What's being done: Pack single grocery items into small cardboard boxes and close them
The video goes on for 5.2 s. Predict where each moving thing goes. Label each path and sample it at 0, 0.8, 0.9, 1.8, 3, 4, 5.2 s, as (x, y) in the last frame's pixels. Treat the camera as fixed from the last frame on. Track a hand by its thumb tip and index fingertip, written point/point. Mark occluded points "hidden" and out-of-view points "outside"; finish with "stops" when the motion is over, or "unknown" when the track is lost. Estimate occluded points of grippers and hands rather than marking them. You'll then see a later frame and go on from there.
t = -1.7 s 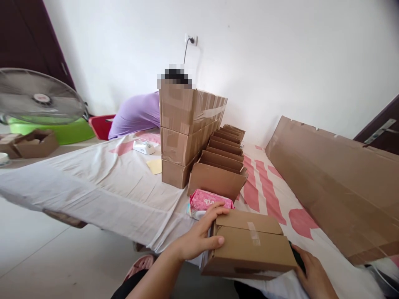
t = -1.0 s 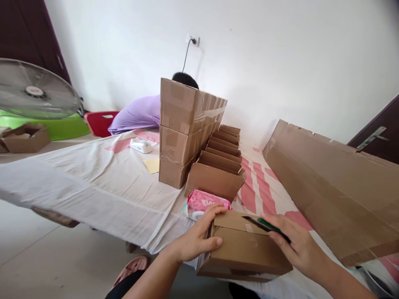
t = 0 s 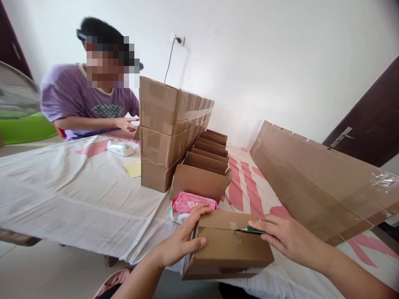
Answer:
green utility knife: (253, 229) (249, 231) (248, 231) (273, 232) (295, 279) stops
left hand: (207, 240)/(213, 211) (207, 241)/(211, 212) (207, 241)/(212, 212) (207, 241)/(211, 212) (205, 246)/(199, 222) (209, 243)/(201, 222) (210, 246)/(212, 227)
right hand: (264, 233)/(249, 224) (260, 236)/(245, 225) (260, 235)/(245, 226) (278, 237)/(266, 224) (246, 230)/(231, 232) (257, 227)/(249, 234) (245, 232)/(237, 221)

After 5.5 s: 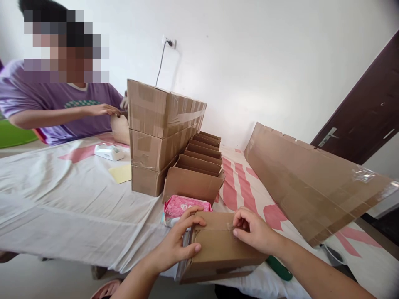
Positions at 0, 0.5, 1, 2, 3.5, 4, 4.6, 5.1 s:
left hand: (202, 246)/(204, 227) (201, 245)/(204, 212) (200, 243)/(199, 210) (200, 243)/(200, 211) (199, 245)/(200, 212) (199, 247)/(200, 212) (199, 245)/(197, 213) (202, 249)/(200, 236)
right hand: (236, 231)/(236, 227) (241, 245)/(241, 247) (246, 238)/(248, 241) (236, 236)/(236, 243) (245, 228)/(242, 234) (243, 235)/(240, 247) (263, 219)/(258, 221) (259, 223)/(255, 231)

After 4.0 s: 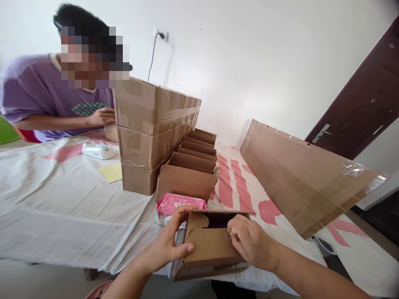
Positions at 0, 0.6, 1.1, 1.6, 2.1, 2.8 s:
left hand: (192, 244)/(194, 210) (192, 242)/(191, 211) (195, 246)/(194, 233) (195, 248)/(193, 239) (194, 246)/(192, 239) (194, 244)/(194, 235)
right hand: (237, 231)/(234, 243) (257, 215)/(251, 216) (253, 219)/(249, 226) (231, 221)/(228, 221) (232, 224)/(223, 219) (252, 218)/(256, 223)

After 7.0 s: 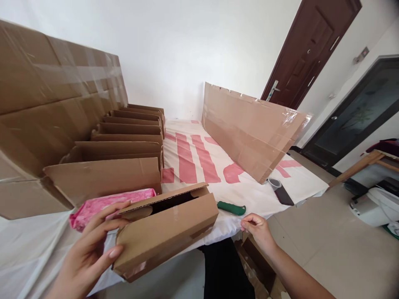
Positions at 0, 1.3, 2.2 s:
small brown cardboard box: (165, 230) hidden (178, 231)
right hand: (240, 221)/(243, 225) (239, 222)/(239, 222) (238, 202)/(231, 201)

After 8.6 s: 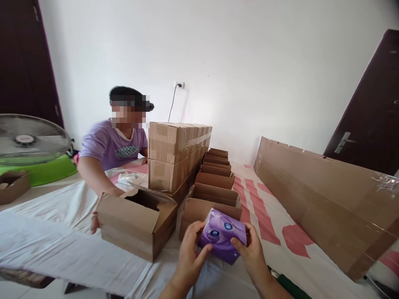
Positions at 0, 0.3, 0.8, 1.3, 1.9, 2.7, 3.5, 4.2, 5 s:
purple tissue pack: (223, 235) (212, 224) (207, 235) (209, 224) (208, 227) (208, 222) stops
small brown cardboard box: (137, 220) (137, 220) (137, 220) (137, 220) (137, 220) (137, 220) (155, 246) (215, 268) (236, 269)
left hand: (208, 243)/(208, 231) (200, 228)/(196, 214) (199, 235)/(192, 221) (201, 224)/(195, 212) (196, 231)/(196, 216) (170, 243)/(169, 233) (139, 250)/(136, 245) (191, 241)/(195, 237) (211, 245)/(218, 241)
right hand: (232, 241)/(237, 228) (223, 220)/(229, 210) (211, 248)/(225, 225) (215, 233)/(225, 213) (217, 241)/(211, 229) (168, 236)/(173, 211) (177, 282)/(183, 230) outside/(242, 254) (290, 297)/(280, 259)

